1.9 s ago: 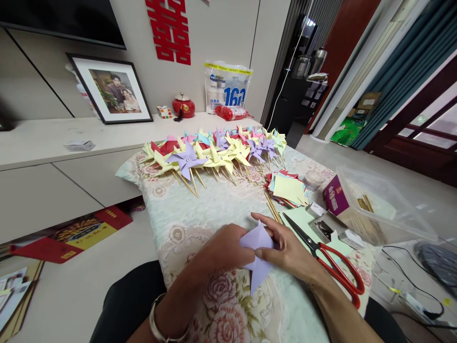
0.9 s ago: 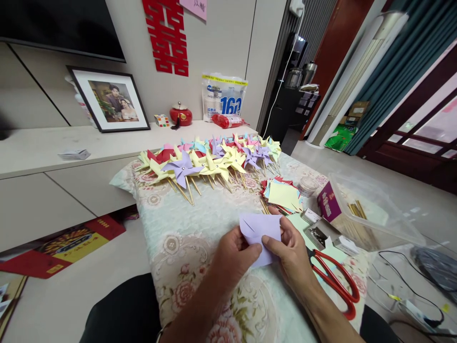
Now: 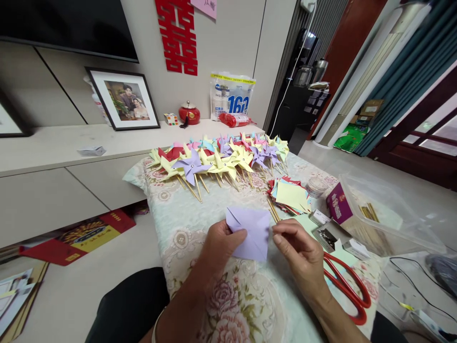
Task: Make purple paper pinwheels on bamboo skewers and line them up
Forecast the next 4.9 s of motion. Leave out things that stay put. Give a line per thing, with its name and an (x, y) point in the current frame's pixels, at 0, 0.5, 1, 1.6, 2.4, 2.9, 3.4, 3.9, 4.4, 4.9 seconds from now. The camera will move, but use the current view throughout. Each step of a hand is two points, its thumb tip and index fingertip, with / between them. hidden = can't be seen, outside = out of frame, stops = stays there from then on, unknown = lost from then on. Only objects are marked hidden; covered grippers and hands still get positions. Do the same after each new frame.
purple paper square with diagonal cuts: (250, 233) (247, 232) (248, 233) (253, 235) (255, 236) (255, 237) (256, 237) (257, 243) (258, 257) (261, 257)
left hand: (250, 231)/(250, 227) (247, 232)/(246, 230) (250, 236)/(249, 234) (253, 242)/(254, 239) (256, 244)/(254, 240) (256, 245)/(254, 242) (255, 246)/(255, 245) (252, 249)/(254, 249) (251, 264)/(257, 265) (255, 260)/(259, 253)
right hand: (275, 235)/(273, 229) (260, 250)/(248, 248) (257, 252)/(256, 258) (259, 245)/(265, 256) (262, 244)/(265, 255) (262, 244)/(267, 256) (260, 243)/(265, 254) (277, 232)/(276, 220) (259, 260)/(254, 220) (262, 260)/(255, 219)

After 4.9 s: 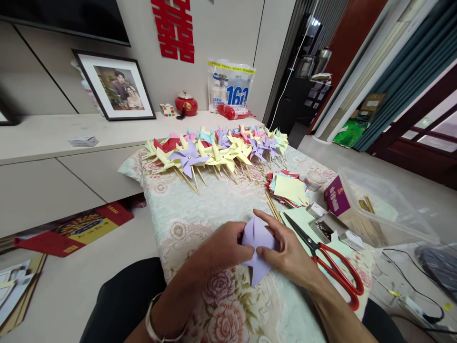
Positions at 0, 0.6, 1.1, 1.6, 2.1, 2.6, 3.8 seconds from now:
purple paper square with diagonal cuts: (258, 248) (268, 229) (266, 229) (261, 234) (262, 241) stops
left hand: (253, 251)/(256, 244) (273, 236)/(266, 224) (270, 233)/(268, 225) (261, 233)/(260, 229) (263, 241)/(262, 235) stops
right hand: (259, 250)/(253, 211) (270, 227)/(274, 202) (266, 228)/(269, 208) (283, 220)/(282, 217) (263, 228)/(267, 236) (264, 228)/(270, 238) (262, 231)/(272, 201)

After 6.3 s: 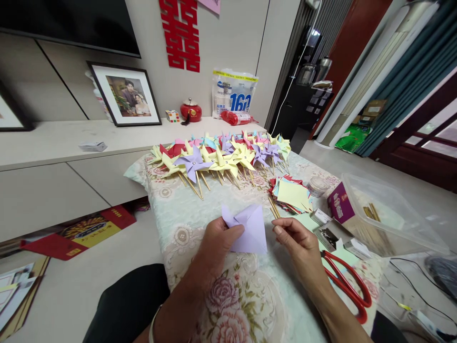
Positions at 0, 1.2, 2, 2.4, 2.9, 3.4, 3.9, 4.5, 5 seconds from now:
purple paper square with diagonal cuts: (248, 230) (263, 268) (273, 278) (276, 278) (274, 273) (278, 261) (288, 262) (271, 263) (262, 263)
left hand: (246, 227)/(246, 225) (264, 267)/(263, 258) (277, 278)/(271, 265) (275, 271)/(274, 278) (273, 283)/(268, 269) (254, 280)/(244, 261) (295, 285)/(291, 277) (258, 266)/(254, 263) (254, 266)/(250, 262)
right hand: (274, 228)/(273, 225) (297, 263)/(285, 241) (301, 270)/(289, 238) (288, 271)/(283, 237) (293, 273)/(285, 243) (298, 268)/(292, 242) (295, 301)/(279, 293) (297, 284)/(282, 284) (287, 287)/(279, 287)

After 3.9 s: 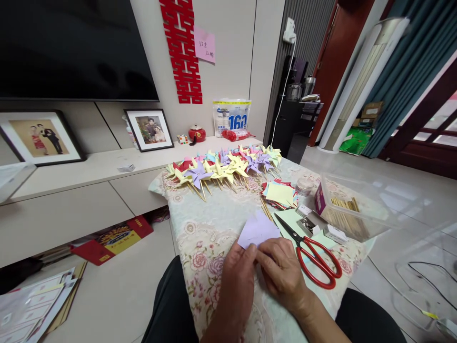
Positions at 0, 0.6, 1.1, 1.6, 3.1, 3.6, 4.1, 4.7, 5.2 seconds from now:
purple paper square with diagonal cuts: (258, 232) (249, 236) (243, 236) (241, 236) (247, 241) (247, 239) (246, 241) (247, 243) (252, 247)
left hand: (259, 243)/(259, 241) (239, 238)/(237, 236) (236, 239)/(234, 236) (235, 239)/(234, 238) (253, 244)/(249, 239) (253, 245)/(248, 237) (250, 245)/(248, 245) (254, 250)/(248, 248) (250, 247)/(245, 241)
right hand: (264, 259)/(251, 253) (269, 251)/(255, 249) (261, 253)/(253, 251) (263, 256)/(250, 250) (260, 260)/(251, 264) (257, 255)/(258, 263) (254, 255)/(260, 260) (254, 253)/(261, 261) (271, 238)/(271, 230)

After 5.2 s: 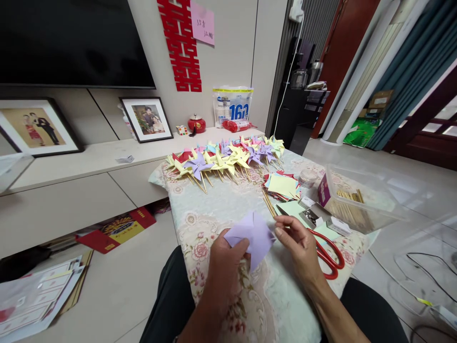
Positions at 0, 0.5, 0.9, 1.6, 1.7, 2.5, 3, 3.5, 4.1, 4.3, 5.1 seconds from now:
purple paper square with diagonal cuts: (253, 238) (259, 245) (259, 246) (260, 242) (256, 240) (249, 230) (251, 233) (252, 236) (251, 237) (251, 237) (257, 250)
left hand: (251, 239)/(246, 232) (252, 244)/(251, 237) (255, 245)/(254, 233) (263, 243)/(264, 235) (259, 240)/(260, 233) (246, 232)/(247, 230) (250, 239)/(250, 237) (253, 244)/(253, 243) (255, 246)/(254, 244) (255, 246)/(255, 245) (249, 255)/(248, 255)
right hand: (274, 229)/(273, 222) (261, 242)/(263, 213) (260, 242)/(265, 213) (262, 239)/(267, 212) (267, 234)/(272, 209) (262, 247)/(254, 249) (260, 249)/(262, 257) (260, 248)/(262, 255) (262, 249)/(263, 255) (262, 248)/(263, 254) (265, 246)/(258, 215)

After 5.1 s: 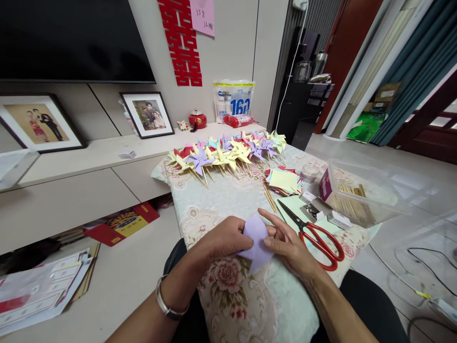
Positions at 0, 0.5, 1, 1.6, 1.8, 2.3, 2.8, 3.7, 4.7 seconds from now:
purple paper square with diagonal cuts: (257, 242) (260, 244) (260, 243) (263, 230) (262, 231) (252, 230) (245, 225) (254, 229) (254, 231)
left hand: (249, 246)/(249, 246) (251, 246)/(253, 248) (252, 245)/(252, 240) (267, 237)/(264, 224) (266, 235)/(264, 224) (250, 228)/(251, 225) (244, 225)/(244, 223) (255, 235)/(256, 232) (255, 237)/(257, 233)
right hand: (265, 238)/(259, 209) (259, 246)/(259, 209) (259, 243)/(260, 208) (262, 231)/(269, 204) (262, 231)/(269, 205) (274, 223)/(275, 209) (259, 240)/(251, 241) (260, 240)/(263, 245) (261, 238)/(262, 243)

